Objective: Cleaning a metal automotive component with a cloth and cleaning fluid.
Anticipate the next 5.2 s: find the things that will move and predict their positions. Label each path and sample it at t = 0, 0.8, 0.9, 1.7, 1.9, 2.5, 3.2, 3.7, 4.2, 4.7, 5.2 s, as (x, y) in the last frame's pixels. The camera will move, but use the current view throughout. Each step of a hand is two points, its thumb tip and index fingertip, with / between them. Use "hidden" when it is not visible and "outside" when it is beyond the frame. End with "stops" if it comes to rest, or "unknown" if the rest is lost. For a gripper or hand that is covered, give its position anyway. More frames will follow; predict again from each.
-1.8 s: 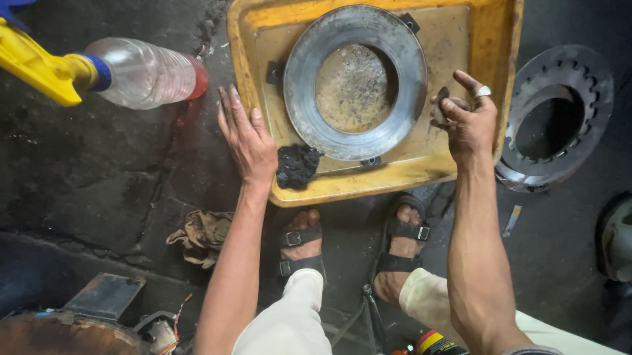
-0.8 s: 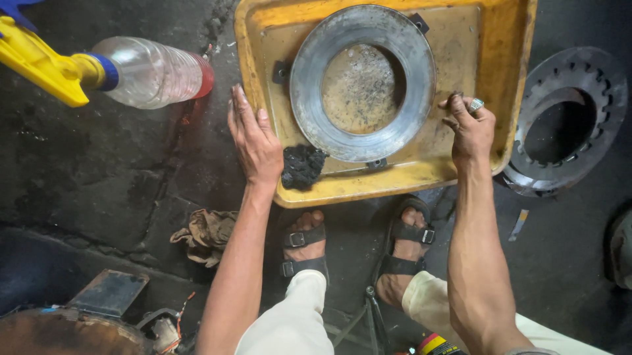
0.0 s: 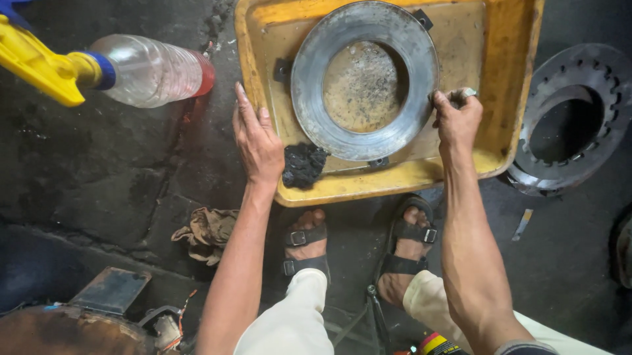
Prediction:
small dark abrasive pad: (447, 100) (448, 83) (449, 77) (446, 98) (443, 101) (459, 97) (453, 92) (440, 72) (437, 71) (441, 70) (455, 57)
left hand: (264, 110)/(236, 84) (262, 112)/(233, 88) (262, 110)/(232, 86) (263, 113)/(233, 89) (265, 116)/(238, 92) (263, 114)/(236, 90) (262, 111)/(234, 87) (254, 100)/(227, 76) (247, 94)/(217, 68) (258, 100)/(229, 73) (263, 96)/(232, 67)
right hand: (435, 92)/(442, 101) (437, 77)/(447, 80) (440, 83)/(453, 78) (435, 96)/(442, 98) (431, 103)/(445, 100) (449, 94)/(451, 92) (441, 89)/(448, 88) (436, 82)/(451, 71) (428, 75)/(437, 75) (440, 74)/(445, 69) (452, 63)/(456, 60)

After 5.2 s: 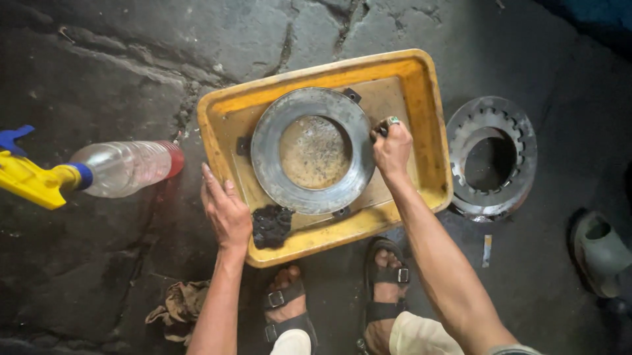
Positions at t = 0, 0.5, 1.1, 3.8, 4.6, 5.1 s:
small dark abrasive pad: (380, 130) (384, 130) (371, 105) hidden hidden outside
right hand: (379, 134)/(382, 132) (380, 129)/(382, 127) (374, 111)/(376, 107) (564, 221)/(581, 216) (562, 230)/(582, 216) outside

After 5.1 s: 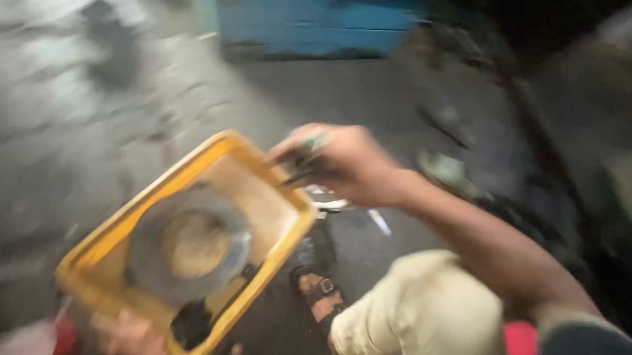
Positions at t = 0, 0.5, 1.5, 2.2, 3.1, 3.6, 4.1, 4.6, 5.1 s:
small dark abrasive pad: (301, 166) (250, 151) (247, 207) (248, 212) (252, 214) (255, 214) (259, 228) (245, 212) (245, 216)
left hand: (141, 292)/(121, 296) (95, 325)/(54, 326) (105, 315)/(67, 315) (104, 316)/(65, 317) (106, 322)/(68, 321) (110, 324)/(71, 324) (112, 327)/(73, 328) (108, 333)/(69, 335) (109, 332)/(68, 334)
right hand: (292, 182)/(272, 158) (244, 160)/(239, 156) (242, 214)/(243, 211) (239, 215)/(243, 212) (249, 222)/(253, 218) (250, 219)/(253, 215) (256, 229)/(257, 226) (249, 220)/(249, 216) (245, 217)/(245, 214)

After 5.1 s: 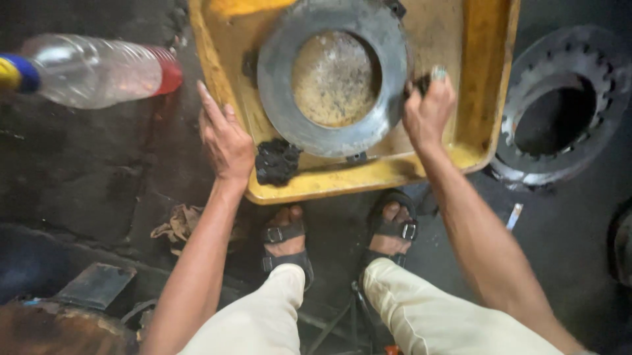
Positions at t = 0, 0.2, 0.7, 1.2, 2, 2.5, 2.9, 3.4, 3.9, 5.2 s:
small dark abrasive pad: (421, 85) (417, 75) (419, 59) (428, 47) (400, 25) (413, 34) (420, 43) (424, 47) (427, 47) (420, 108)
left hand: (230, 107)/(197, 81) (228, 106)/(196, 81) (228, 106)/(197, 80) (227, 110)/(195, 82) (225, 113)/(193, 84) (231, 113)/(198, 85) (233, 115)/(200, 86) (238, 112)/(205, 86) (239, 111)/(208, 84) (243, 108)/(210, 83)
right hand: (419, 85)/(424, 81) (419, 83)/(423, 79) (417, 62)/(419, 59) (410, 58)/(414, 51) (403, 22)/(403, 21) (405, 29)/(404, 23) (411, 40)/(409, 32) (413, 52)/(415, 45) (418, 53)/(414, 37) (409, 105)/(420, 105)

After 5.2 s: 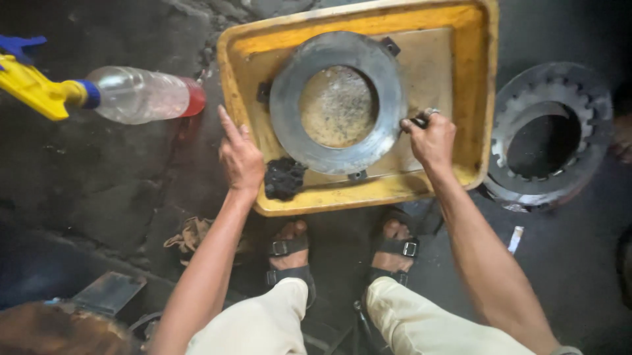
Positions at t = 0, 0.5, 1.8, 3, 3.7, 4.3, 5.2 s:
small dark abrasive pad: (418, 122) (424, 129) (414, 119) (371, 156) (358, 169) (323, 171) (389, 157)
right hand: (406, 119)/(417, 119) (433, 131)/(427, 122) (409, 125)/(415, 106) (379, 155)/(375, 145) (359, 177)/(357, 161) (334, 181)/(328, 168) (390, 147)/(388, 127)

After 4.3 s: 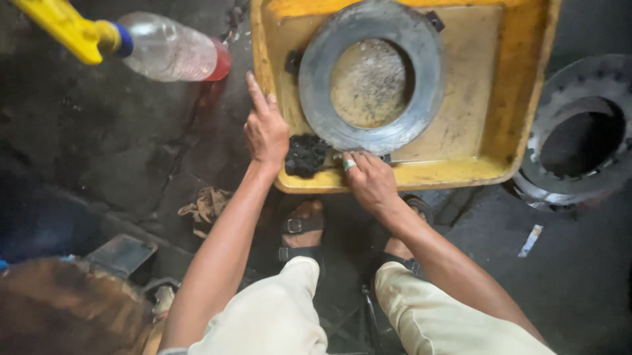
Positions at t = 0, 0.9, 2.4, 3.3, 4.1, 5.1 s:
clear spray bottle with yellow and blue trigger: (148, 46) (148, 46) (148, 46) (258, 142) (260, 141) (245, 150)
small dark abrasive pad: (343, 158) (411, 151) (452, 165) (459, 173) (461, 168) (488, 130)
left hand: (273, 98)/(245, 73) (274, 95)/(248, 71) outside (301, 96)/(299, 85) (321, 85)/(301, 78) (316, 91)/(298, 85)
right hand: (352, 169)/(349, 155) (414, 141)/(415, 121) (455, 164)/(455, 154) (463, 170)/(462, 163) (467, 167)/(468, 157) (499, 128)/(485, 123)

